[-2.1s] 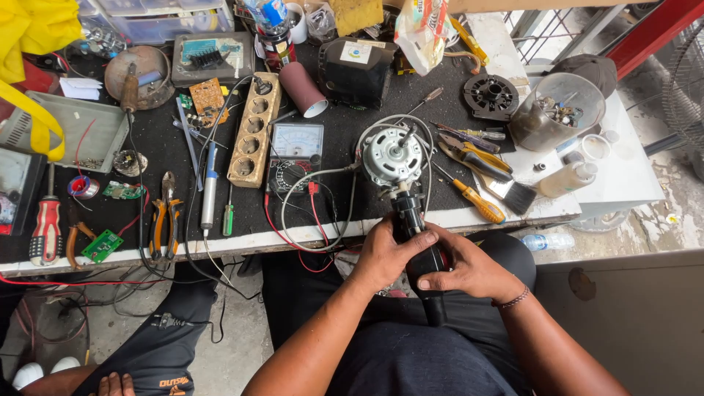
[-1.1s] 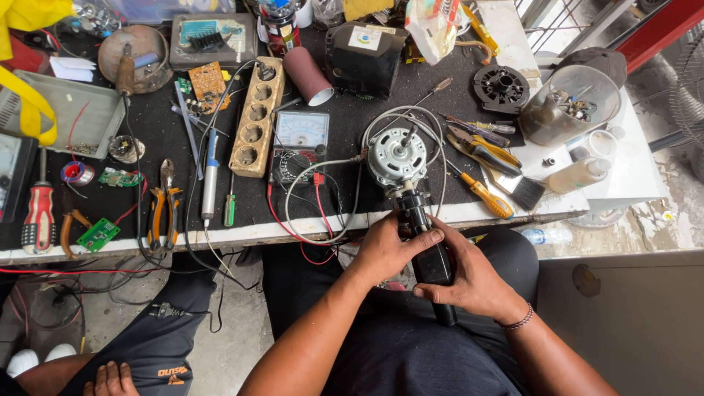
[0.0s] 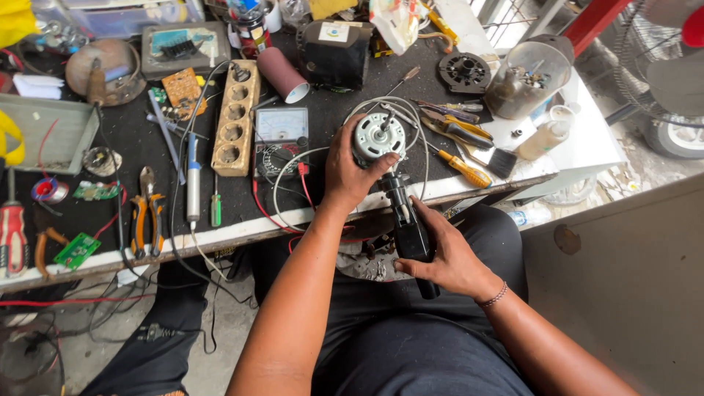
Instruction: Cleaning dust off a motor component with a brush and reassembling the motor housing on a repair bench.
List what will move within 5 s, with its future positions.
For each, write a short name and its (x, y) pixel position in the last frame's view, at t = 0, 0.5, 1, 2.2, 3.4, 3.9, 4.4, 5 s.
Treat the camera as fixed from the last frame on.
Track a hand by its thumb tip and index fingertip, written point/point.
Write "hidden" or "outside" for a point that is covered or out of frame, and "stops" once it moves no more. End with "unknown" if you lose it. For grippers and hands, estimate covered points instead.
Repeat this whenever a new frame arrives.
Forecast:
wooden-handled paintbrush: (484, 154) (484, 154) (484, 154) hidden (497, 107) (504, 175) (472, 183) (474, 185)
yellow and black combination pliers: (455, 128) (455, 128) (455, 128) (407, 112) (410, 117) stops
right hand: (397, 268)/(413, 195) (387, 286)/(417, 204) (476, 162)/(490, 141) (407, 124)/(401, 114) (486, 110)/(492, 104) (479, 186)/(485, 167) (454, 184)/(444, 173) (460, 187)/(452, 177)

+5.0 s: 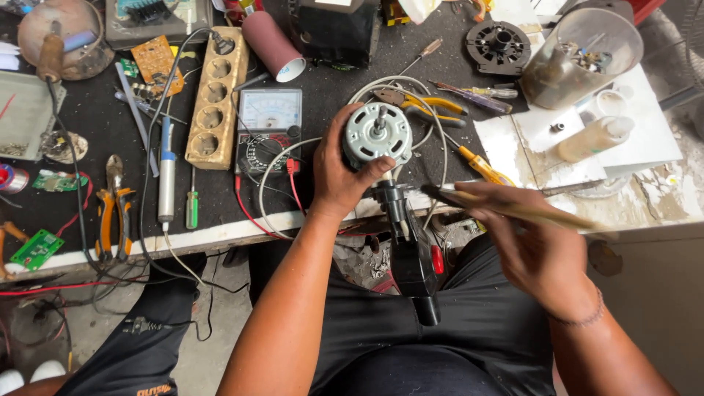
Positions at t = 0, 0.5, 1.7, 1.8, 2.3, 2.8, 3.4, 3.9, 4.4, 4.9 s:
wooden-handled paintbrush: (500, 206) (471, 217) (361, 307) (352, 285) (404, 249) (507, 176) (508, 212) (537, 191) (472, 286) (559, 206)
right hand: (482, 214)/(473, 198) (448, 224)/(436, 218) (348, 319)/(347, 308) (341, 294)/(331, 290) (391, 253)/(376, 237) (465, 192)/(466, 194) (473, 224)/(477, 211) (507, 196)/(512, 191) (464, 286)/(438, 284) (546, 202)/(573, 197)

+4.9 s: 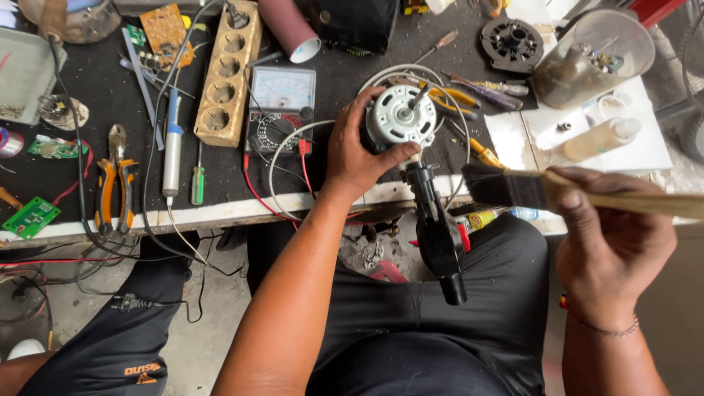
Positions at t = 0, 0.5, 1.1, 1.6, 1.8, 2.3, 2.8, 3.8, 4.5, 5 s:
silver fan motor with black neck: (412, 161) (428, 143) (437, 138) (437, 140) (438, 142) (434, 141) (428, 146) (411, 160) (413, 157) (415, 152)
wooden-handled paintbrush: (577, 195) (592, 211) (580, 195) (567, 176) (525, 210) (530, 229) (604, 181) (495, 98) stops
left hand: (412, 146)/(381, 94) (430, 125)/(392, 88) (441, 119)/(397, 82) (439, 122)/(396, 83) (440, 121)/(396, 84) (437, 125)/(396, 85) (428, 131)/(392, 89) (414, 148)/(383, 89) (420, 144)/(388, 83) (421, 144)/(386, 79)
right hand: (565, 191)/(592, 187) (588, 201)/(598, 201) (539, 188)/(581, 186) (551, 173)/(561, 158) (486, 210)/(497, 196) (524, 229)/(520, 221) (608, 166)/(599, 167) (479, 86)/(484, 68) (539, 39)/(542, 25) (510, 37)/(521, 39)

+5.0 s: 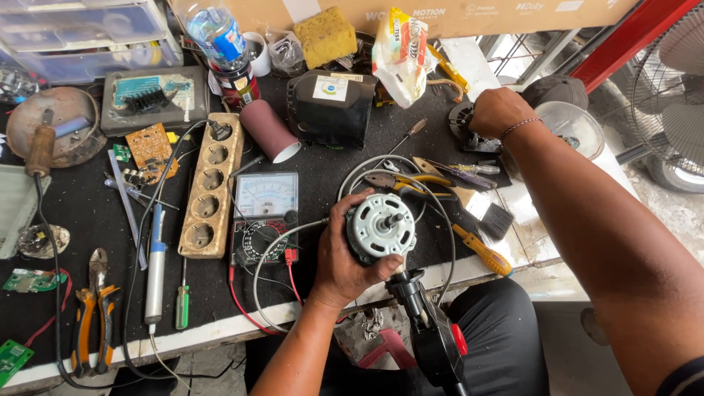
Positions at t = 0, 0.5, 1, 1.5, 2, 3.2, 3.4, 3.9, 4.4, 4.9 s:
round black plastic motor cover: (475, 128) (450, 120) (479, 206) (538, 206) (561, 176) (525, 230) (517, 227) (520, 224) (510, 229) (506, 245)
left hand: (402, 262)/(362, 197) (398, 259)/(365, 199) (396, 260)/(365, 203) (393, 262)/(361, 207) (393, 263)/(361, 209) (398, 259)/(359, 203) (396, 256)/(365, 204) (421, 261)/(369, 185) (406, 268)/(336, 223) (508, 299)/(482, 244)
right hand: (474, 121)/(484, 121) (456, 119)/(453, 100) (484, 216)/(476, 190) (552, 197)/(528, 165) (573, 153)/(548, 122) (530, 231)/(525, 207) (525, 230)/(520, 209) (526, 227)/(522, 205) (520, 231)/(514, 206) (516, 255)/(517, 226)

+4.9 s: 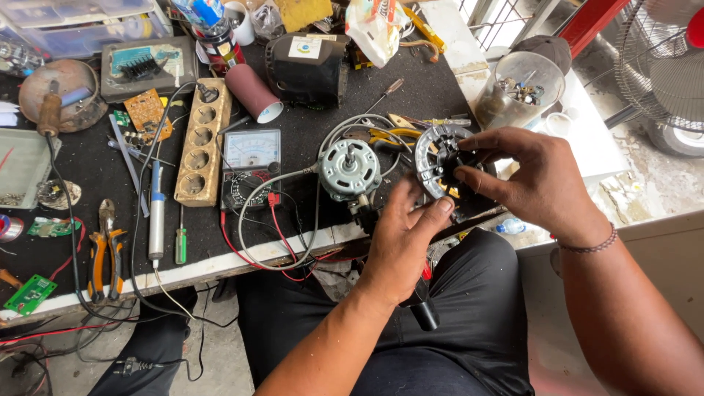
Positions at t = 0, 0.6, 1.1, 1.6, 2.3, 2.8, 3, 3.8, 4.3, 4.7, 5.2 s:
round black plastic motor cover: (451, 165) (456, 165) (477, 138) (483, 138) (476, 161) (467, 124) (462, 123) (390, 254) (384, 262) (386, 264) (391, 262)
small clear tester screwdriver: (448, 122) (448, 122) (448, 122) (448, 122) (448, 122) (448, 122) (448, 122) (448, 122) (448, 122) (438, 117) (456, 87)
left hand: (444, 204)/(432, 167) (436, 193)/(439, 176) (455, 176)/(412, 125) (482, 229)/(481, 106) (487, 156)/(461, 130) (478, 121)/(440, 103) (474, 117)/(435, 101) (380, 253)/(367, 213) (376, 262)/(363, 222) (377, 264)/(362, 224) (383, 261)/(369, 216)
right hand: (460, 174)/(462, 149) (499, 157)/(498, 133) (521, 153)/(517, 133) (526, 148)/(520, 128) (520, 172)/(519, 150) (460, 197)/(471, 186) (451, 200)/(460, 182) (469, 114)/(443, 112) (459, 119)/(434, 116) (463, 111)/(443, 111) (458, 91)/(457, 84)

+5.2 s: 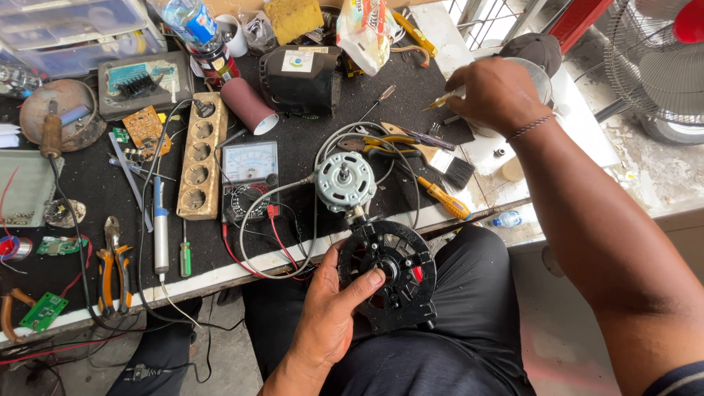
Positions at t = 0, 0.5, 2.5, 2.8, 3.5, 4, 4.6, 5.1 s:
round black plastic motor cover: (387, 273) (390, 274) (400, 261) (396, 248) (405, 252) (424, 229) (428, 230) (420, 223)
left hand: (380, 273)/(365, 229) (384, 275)/(371, 234) (391, 263)/(378, 225) (387, 250)/(374, 215) (395, 250)/(384, 218) (436, 235)/(401, 202) (450, 238)/(412, 207) (441, 236)/(412, 205)
right hand: (448, 101)/(447, 93) (470, 86)/(474, 85) (299, 360)/(294, 335) (438, 259)/(430, 218) (479, 222)/(470, 194) (446, 270)/(443, 253) (454, 292)/(434, 253) (430, 297)/(421, 261)

